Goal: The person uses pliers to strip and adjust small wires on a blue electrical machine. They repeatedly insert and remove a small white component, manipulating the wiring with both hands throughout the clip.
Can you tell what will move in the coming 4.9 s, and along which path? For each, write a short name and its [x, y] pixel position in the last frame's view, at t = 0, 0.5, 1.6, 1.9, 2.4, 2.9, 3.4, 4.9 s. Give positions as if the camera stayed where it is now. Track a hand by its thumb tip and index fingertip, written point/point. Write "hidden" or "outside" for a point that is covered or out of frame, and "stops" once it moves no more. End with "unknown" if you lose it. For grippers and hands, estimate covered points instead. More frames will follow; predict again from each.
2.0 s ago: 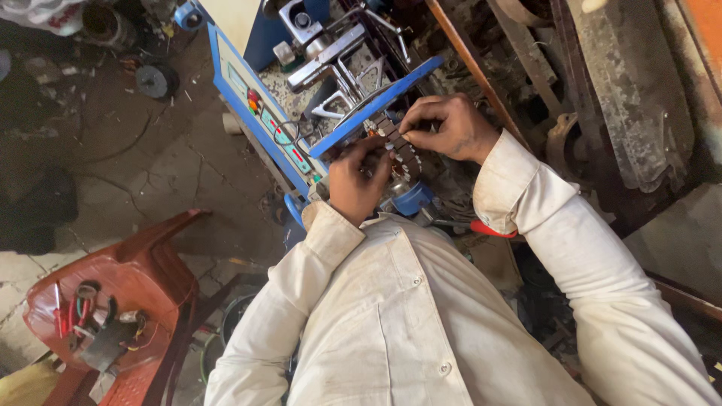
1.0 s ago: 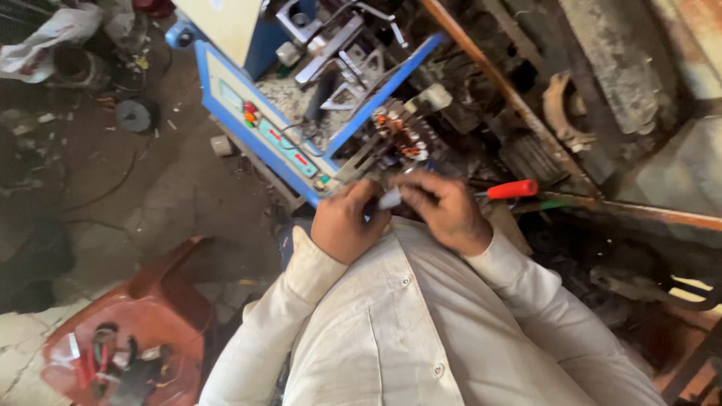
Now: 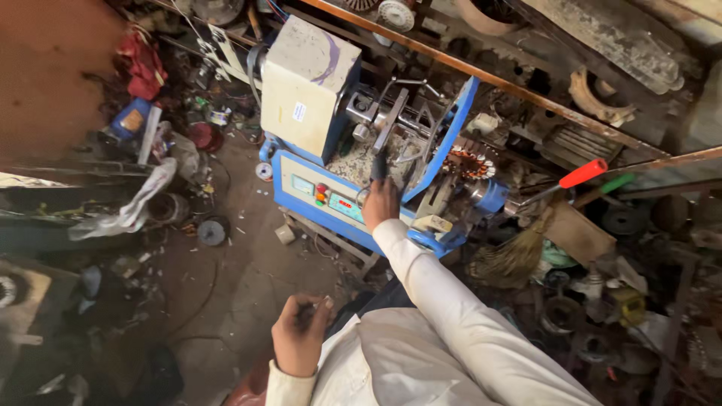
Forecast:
large dark metal scissors: [379, 167] hidden [442, 176] [471, 173] [456, 199] [469, 219] [459, 234] [373, 190]
small white insulation paper piece: [326, 301] hidden [455, 234] [455, 222] [444, 214] [432, 206] [448, 180] [281, 256]
left hand: [329, 304]/[322, 304] [369, 272]/[363, 267] [456, 238]/[441, 208] [454, 224]/[450, 217] [443, 233]/[437, 229] [431, 211]/[431, 198] [443, 183]/[434, 172] [294, 253]/[289, 246]
right hand: [367, 191]/[376, 180] [383, 190]/[400, 172] [478, 245]/[451, 203] [469, 224]/[468, 185] [446, 245]/[463, 210] [493, 289]/[461, 230] [471, 310]/[454, 251] [363, 220]/[380, 202]

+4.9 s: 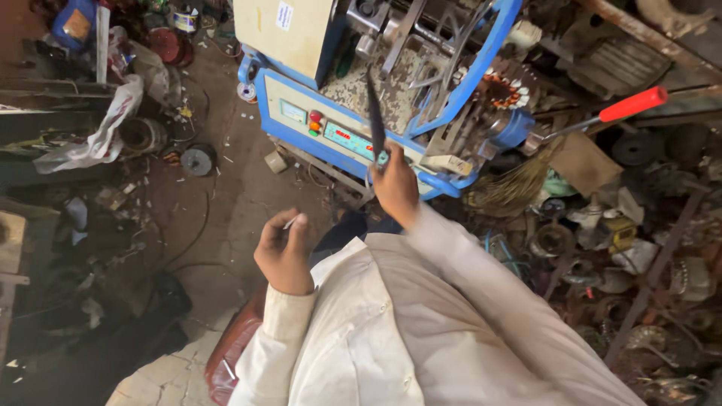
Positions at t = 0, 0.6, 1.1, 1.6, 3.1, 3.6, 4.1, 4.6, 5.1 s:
large dark metal scissors: [378, 130] [355, 122] stops
small white insulation paper piece: [290, 223] [328, 216] [460, 191] [520, 185] [491, 246] [484, 236] [533, 240] [574, 217] [518, 213]
left hand: [304, 219]/[296, 211] [329, 224]/[326, 218] [445, 199]/[446, 187] [506, 188]/[502, 184] [480, 236]/[475, 217] [482, 246]/[478, 227] [531, 245]/[534, 238] [561, 230]/[559, 246] [506, 213]/[493, 198]
right hand: [372, 167]/[388, 144] [346, 183]/[341, 175] [480, 203]/[485, 193] [535, 189]/[545, 175] [508, 258]/[506, 238] [493, 230]/[504, 225] [539, 234]/[551, 226] [593, 176]/[606, 167] [528, 213]/[540, 202]

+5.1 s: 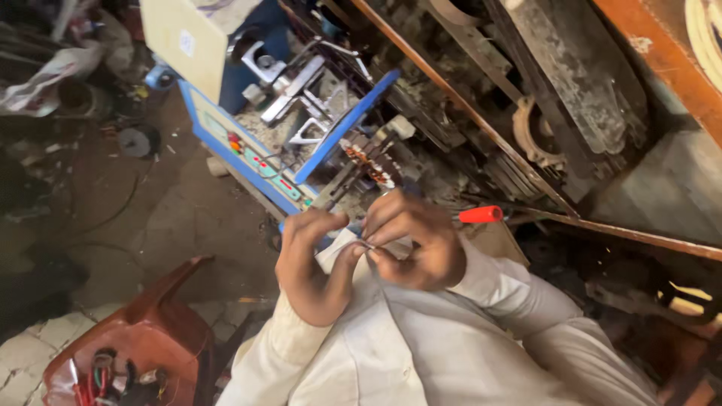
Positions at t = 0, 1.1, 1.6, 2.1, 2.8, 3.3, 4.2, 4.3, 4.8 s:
small white insulation paper piece: [365, 244] [394, 221] [367, 228] [379, 178] [360, 140] [368, 142] [370, 164] hidden hidden
left hand: [360, 242]/[347, 226] [323, 226]/[319, 215] [358, 232]/[357, 223] [355, 192]/[355, 180] [370, 177]/[351, 144] [369, 179]/[350, 143] [357, 178]/[353, 163] [357, 177]/[354, 162] [364, 170]/[351, 150]
right hand: [373, 245]/[382, 237] [410, 220]/[411, 214] [375, 239]/[376, 219] [391, 179]/[387, 167] [377, 150]/[369, 141] [382, 147]/[370, 132] [378, 172]/[373, 147] [384, 166]/[377, 143] [409, 153]/[401, 139]

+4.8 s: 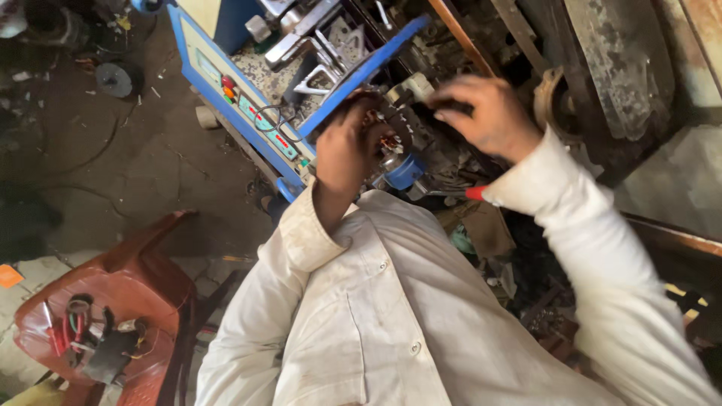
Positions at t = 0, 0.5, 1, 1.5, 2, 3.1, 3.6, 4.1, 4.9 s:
small white insulation paper piece: hidden hidden [407, 113] [408, 115] [407, 118] [339, 198] [285, 229] [280, 209] [218, 202]
round stator with copper windings: [390, 127] [390, 116] [391, 117] [392, 118] [389, 118] [423, 102] stops
left hand: [388, 127]/[377, 103] [389, 133]/[382, 119] [401, 140]/[389, 121] [403, 138]/[394, 124] [403, 139]/[393, 126] [350, 222]/[332, 213] [287, 232]/[274, 232] [275, 204]/[277, 197] [233, 211]/[229, 186]
right hand: [438, 113]/[432, 96] [417, 111]/[415, 102] [422, 121]/[416, 113] [423, 120]/[416, 110] [417, 124]/[413, 112] [345, 188]/[344, 180] [283, 217]/[283, 207] [285, 203]/[279, 199] [226, 201]/[196, 202]

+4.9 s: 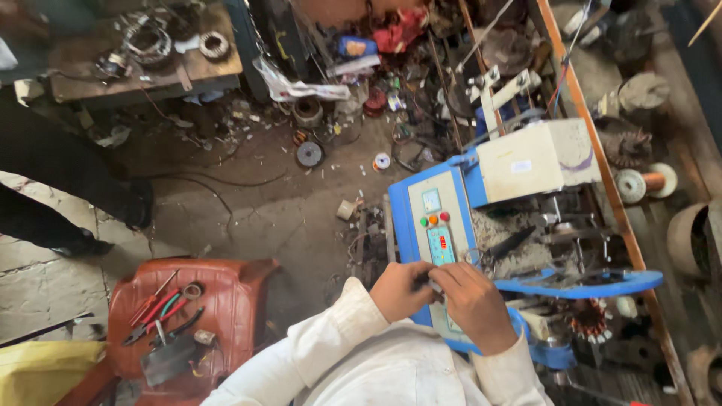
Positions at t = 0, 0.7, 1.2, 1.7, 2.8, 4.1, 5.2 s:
large dark metal scissors: [503, 248] [509, 229] [497, 233] [427, 253] [420, 255] [489, 232] [545, 248]
small white insulation paper piece: [434, 282] [391, 231] [395, 202] [412, 190] [410, 195] [342, 220] [536, 322]
left hand: [432, 293]/[440, 275] [392, 232]/[392, 228] [395, 202]/[395, 193] [407, 191]/[408, 183] [407, 194]/[408, 188] [340, 219]/[342, 223] [524, 319]/[521, 315]
right hand: [446, 286]/[434, 274] [478, 237]/[493, 239] [476, 233]/[506, 241] [443, 297]/[417, 261] [410, 299]/[413, 262] [463, 236]/[475, 242] [540, 331]/[551, 322]

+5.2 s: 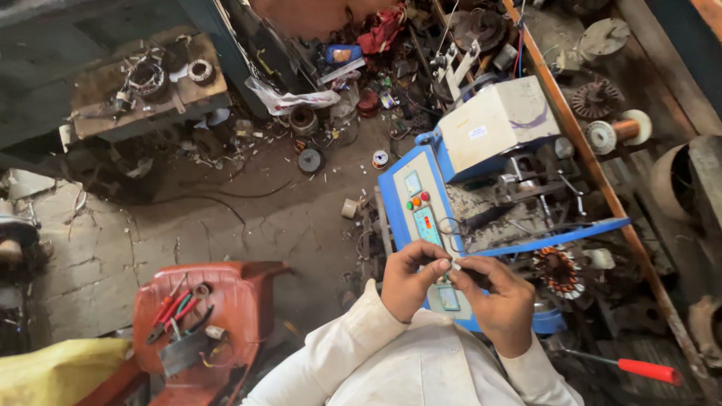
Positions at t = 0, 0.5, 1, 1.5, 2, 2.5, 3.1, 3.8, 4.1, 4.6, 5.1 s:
small white insulation paper piece: [455, 264] [490, 267] [557, 276] [571, 285] [560, 331] [594, 291] [637, 283] [602, 281] [571, 305] [583, 294] [568, 302]
left hand: [447, 264]/[447, 261] [483, 271]/[482, 263] [549, 275]/[544, 269] [575, 280]/[564, 276] [554, 323]/[549, 318] [588, 306]/[593, 289] [623, 282]/[629, 277] [594, 283]/[599, 273] [564, 305]/[571, 298] [576, 296]/[581, 286] [550, 298]/[552, 293]
right hand: [456, 271]/[463, 260] [505, 277]/[504, 271] [572, 281]/[585, 277] [569, 288]/[584, 285] [570, 338]/[581, 327] [597, 297]/[607, 292] [642, 279]/[652, 277] [601, 290]/[611, 290] [574, 310]/[588, 311] [597, 304]/[598, 288] [585, 320]/[593, 304]

